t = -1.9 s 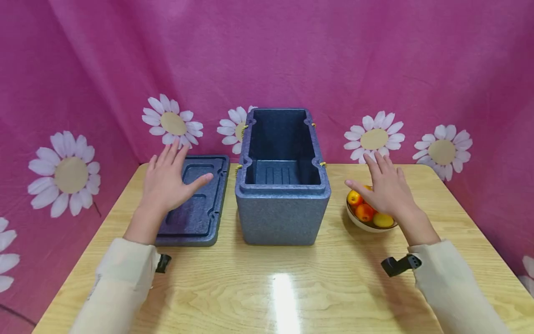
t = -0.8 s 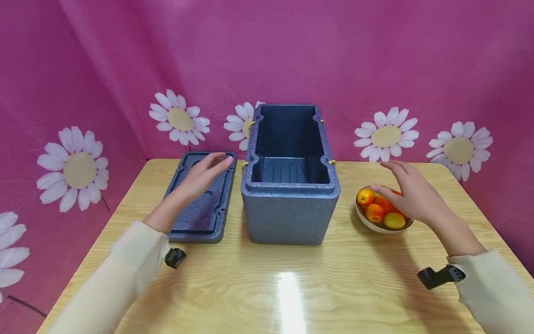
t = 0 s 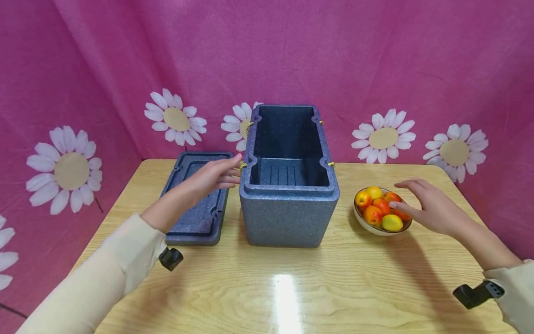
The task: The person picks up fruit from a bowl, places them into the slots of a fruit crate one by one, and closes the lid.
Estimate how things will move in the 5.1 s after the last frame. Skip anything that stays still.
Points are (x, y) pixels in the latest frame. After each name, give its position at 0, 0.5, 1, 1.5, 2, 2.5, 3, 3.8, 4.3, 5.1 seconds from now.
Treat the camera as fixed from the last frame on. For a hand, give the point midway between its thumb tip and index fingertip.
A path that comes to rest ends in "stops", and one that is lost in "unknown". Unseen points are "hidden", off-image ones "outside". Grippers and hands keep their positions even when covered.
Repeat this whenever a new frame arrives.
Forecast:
small red-orange fruit: (400, 211) (400, 211) (400, 211) (400, 211) (400, 211) (401, 211) (400, 212) (402, 205) (394, 195) (372, 172)
right hand: (391, 195) (395, 204) (395, 209) (395, 209) (397, 209) (396, 209) (395, 210) (398, 204) (390, 194) (368, 174)

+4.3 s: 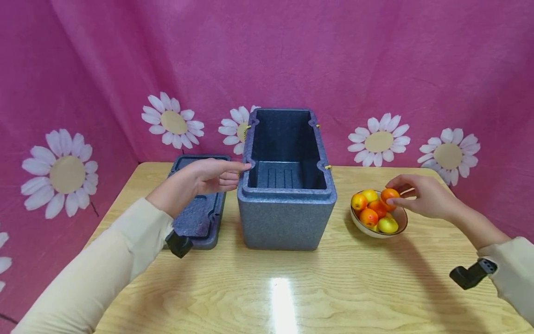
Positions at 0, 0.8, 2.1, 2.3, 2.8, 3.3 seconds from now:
small red-orange fruit: (390, 198) (368, 174) (346, 140) (340, 136) (331, 130) (318, 120)
right hand: (386, 196) (365, 176) (344, 141) (339, 138) (330, 132) (317, 121)

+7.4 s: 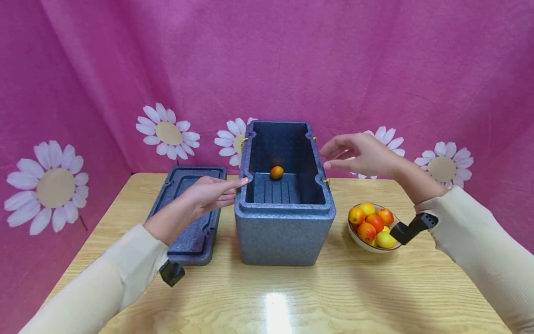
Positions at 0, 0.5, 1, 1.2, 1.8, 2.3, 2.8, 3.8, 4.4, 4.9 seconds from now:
small yellow-red apple: (356, 215) (356, 215) (356, 215) (356, 215) (356, 213) (357, 213) (356, 206) (346, 171) (338, 152) (323, 140)
right hand: (324, 161) (342, 186) (349, 202) (351, 206) (350, 214) (352, 214) (350, 206) (341, 174) (333, 154) (319, 141)

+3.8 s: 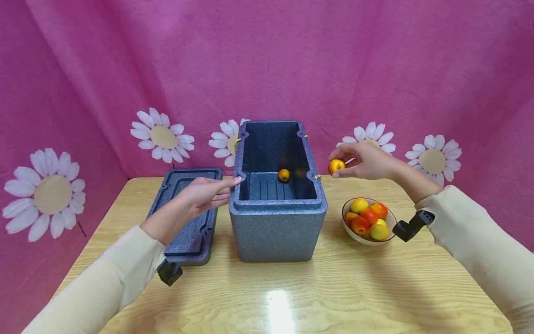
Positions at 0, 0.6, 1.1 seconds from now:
small yellow-red apple: (336, 167) (327, 149) (313, 138)
right hand: (332, 170) (324, 151) (310, 139)

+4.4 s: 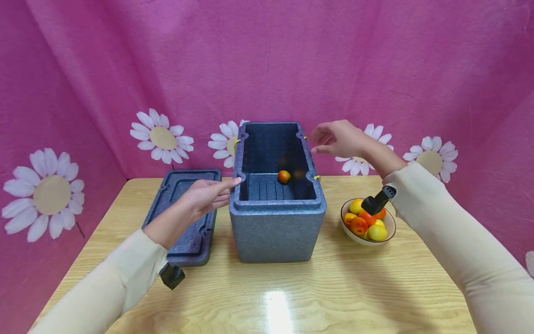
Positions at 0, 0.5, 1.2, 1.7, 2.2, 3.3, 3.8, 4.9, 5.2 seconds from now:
small yellow lemon: (377, 233) (377, 233) (377, 233) (377, 232) (375, 233) (373, 225) (369, 215) (346, 177) (343, 168)
right hand: (314, 148) (339, 176) (366, 213) (373, 227) (370, 231) (367, 221) (366, 211) (343, 176) (342, 167)

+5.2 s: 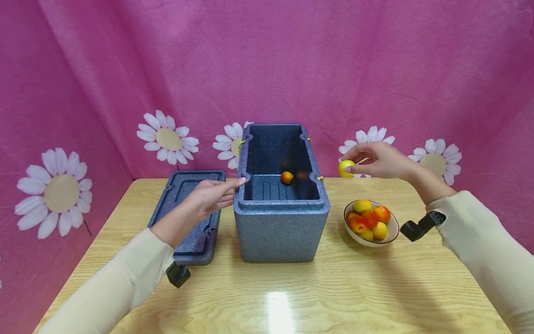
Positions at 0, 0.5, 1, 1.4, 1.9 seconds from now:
small yellow lemon: (346, 169) (336, 161) (326, 152) (312, 146) (293, 137)
right hand: (345, 168) (335, 160) (324, 152) (311, 144) (293, 136)

